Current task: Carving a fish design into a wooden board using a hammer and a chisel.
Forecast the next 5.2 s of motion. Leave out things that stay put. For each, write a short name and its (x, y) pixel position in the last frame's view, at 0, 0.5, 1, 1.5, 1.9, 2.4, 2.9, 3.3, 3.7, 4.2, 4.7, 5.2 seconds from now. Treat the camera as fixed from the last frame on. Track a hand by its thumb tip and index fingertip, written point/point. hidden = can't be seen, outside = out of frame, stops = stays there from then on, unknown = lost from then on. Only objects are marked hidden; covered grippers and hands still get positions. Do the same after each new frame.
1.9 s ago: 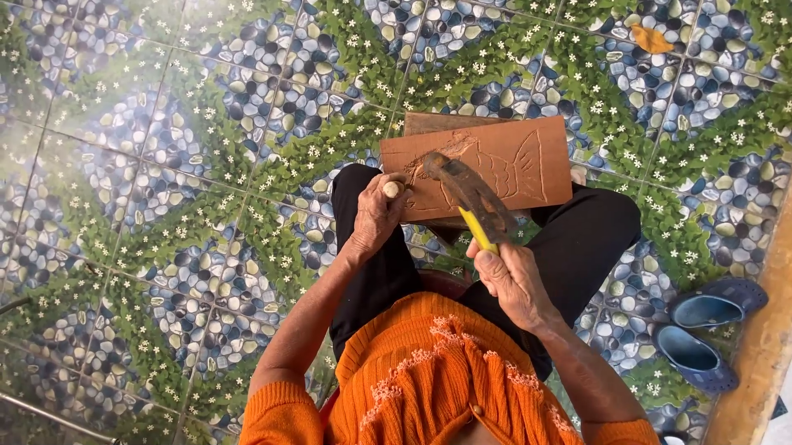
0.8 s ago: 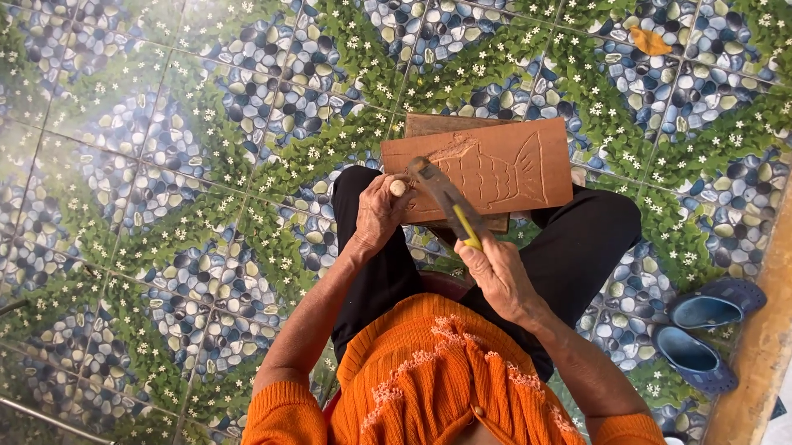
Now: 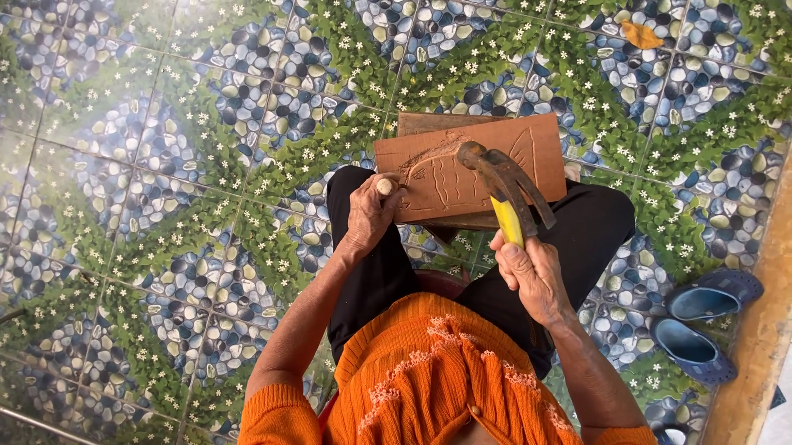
claw hammer with yellow handle: (502, 200) (484, 209) (429, 214) (433, 211) (430, 210) (437, 213) (440, 215) (438, 216) (441, 203) (445, 200) (453, 214) (454, 217)
right hand: (507, 243)/(491, 249) (494, 248)/(479, 253) (452, 248)/(446, 249) (460, 248)/(450, 250) (453, 247)/(447, 246) (458, 246)/(451, 251) (467, 252)/(441, 237) (461, 253)/(444, 236) (459, 240)/(449, 254) (461, 237)/(452, 247) (469, 247)/(454, 251) (465, 251)/(453, 259)

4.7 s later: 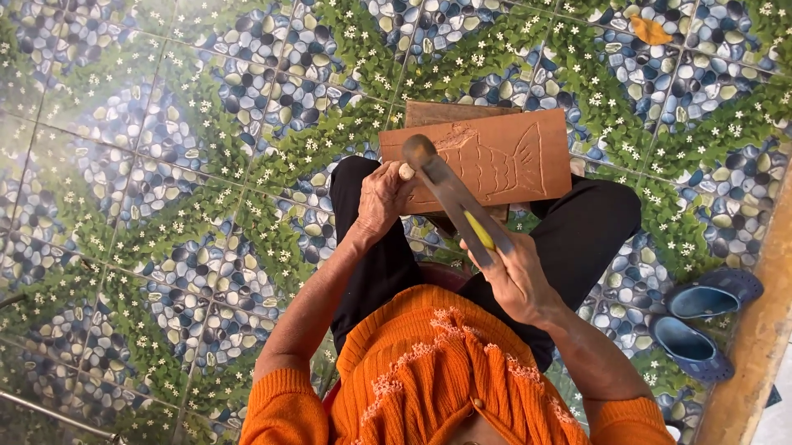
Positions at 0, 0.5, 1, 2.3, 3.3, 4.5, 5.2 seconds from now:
claw hammer with yellow handle: (460, 205) (462, 208) (459, 202) (481, 198) (466, 199) (442, 202) (430, 204)
chisel with wooden handle: (406, 172) (404, 173) (406, 172) (386, 187) (393, 184) (400, 183) (389, 182)
right hand: (476, 238)/(460, 242) (471, 243)/(459, 251) (470, 236)/(457, 246) (494, 237)/(476, 243) (484, 239)/(468, 247) (460, 240)/(458, 259) (452, 231)/(451, 242)

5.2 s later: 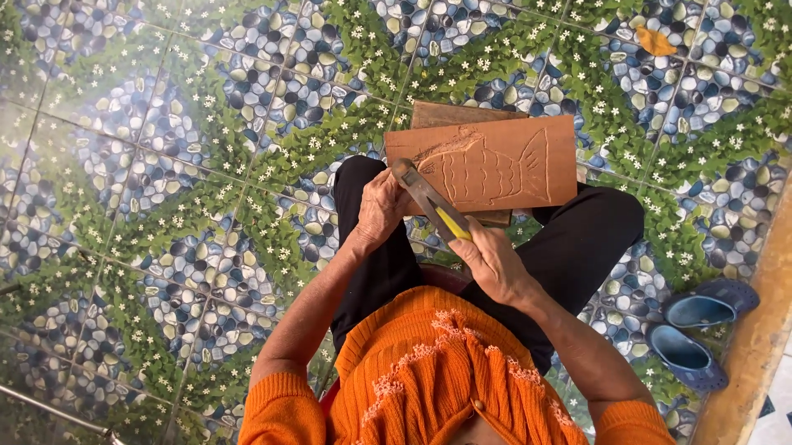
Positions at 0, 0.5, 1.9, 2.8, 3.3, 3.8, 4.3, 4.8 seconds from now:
claw hammer with yellow handle: (436, 205) (502, 203) (504, 224) (419, 276) (421, 263) (426, 257) (414, 268) (419, 248)
chisel with wooden handle: (394, 182) (385, 181) (400, 194) (408, 199) (408, 198) (409, 193) (407, 196) (408, 189)
right hand: (457, 233)/(455, 244) (506, 244)/(488, 250) (513, 259)/(495, 267) (446, 298)/(445, 285) (443, 290)/(444, 281) (444, 280)/(443, 277) (435, 291)/(437, 283) (438, 271)/(440, 268)

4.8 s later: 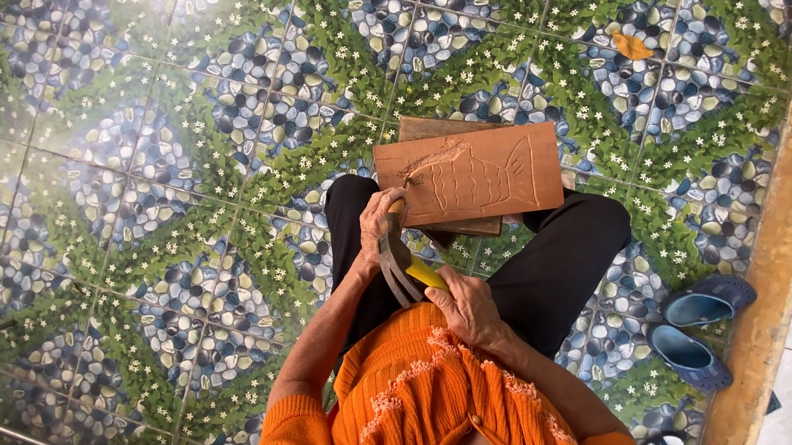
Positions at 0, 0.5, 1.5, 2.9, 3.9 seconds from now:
claw hammer with yellow handle: (411, 265) (411, 269) (401, 281) stops
right hand: (431, 286)/(434, 283) (431, 292)/(430, 290) (424, 304)/(428, 298) stops

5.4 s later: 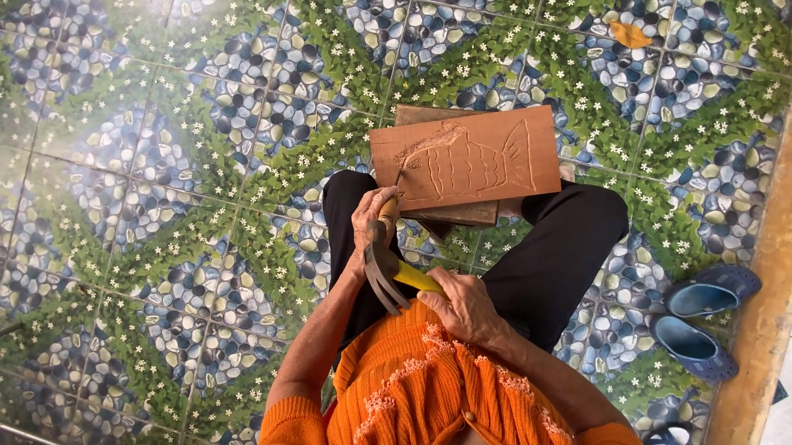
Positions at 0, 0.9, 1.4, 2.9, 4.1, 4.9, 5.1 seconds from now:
claw hammer with yellow handle: (398, 269) (399, 269) (403, 260) (572, 218) (570, 217) (437, 214) (433, 199)
chisel with wooden handle: (389, 208) (388, 205) (388, 203) (378, 196) (379, 193) (396, 174) (396, 175)
left hand: (401, 203)/(397, 189) (401, 200)/(398, 185) (398, 199)/(397, 185) (395, 190)/(390, 177) (396, 190)/(391, 177) (402, 179)/(395, 175) (401, 180)/(390, 180)
right hand: (423, 291)/(425, 287) (422, 291)/(425, 284) (426, 283)/(429, 279) (567, 249)/(549, 259) (565, 250)/(547, 261) (464, 244)/(455, 261) (458, 229)/(447, 247)

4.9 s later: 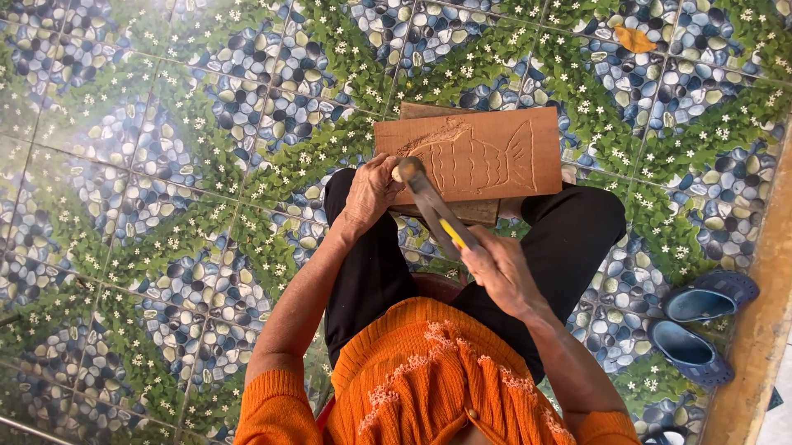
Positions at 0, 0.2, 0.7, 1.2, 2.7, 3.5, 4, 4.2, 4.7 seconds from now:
claw hammer with yellow handle: (439, 214) (435, 199) (444, 197) (466, 194) (427, 201) (420, 204) (422, 211) (423, 200) (438, 198)
right hand: (466, 245)/(456, 262) (460, 230)/(448, 247) (466, 231)/(458, 250) (481, 234)/(466, 248) (454, 229)/(448, 253) (451, 231)/(444, 253) (450, 233)/(450, 258) (450, 228)/(446, 250) (457, 228)/(457, 255)

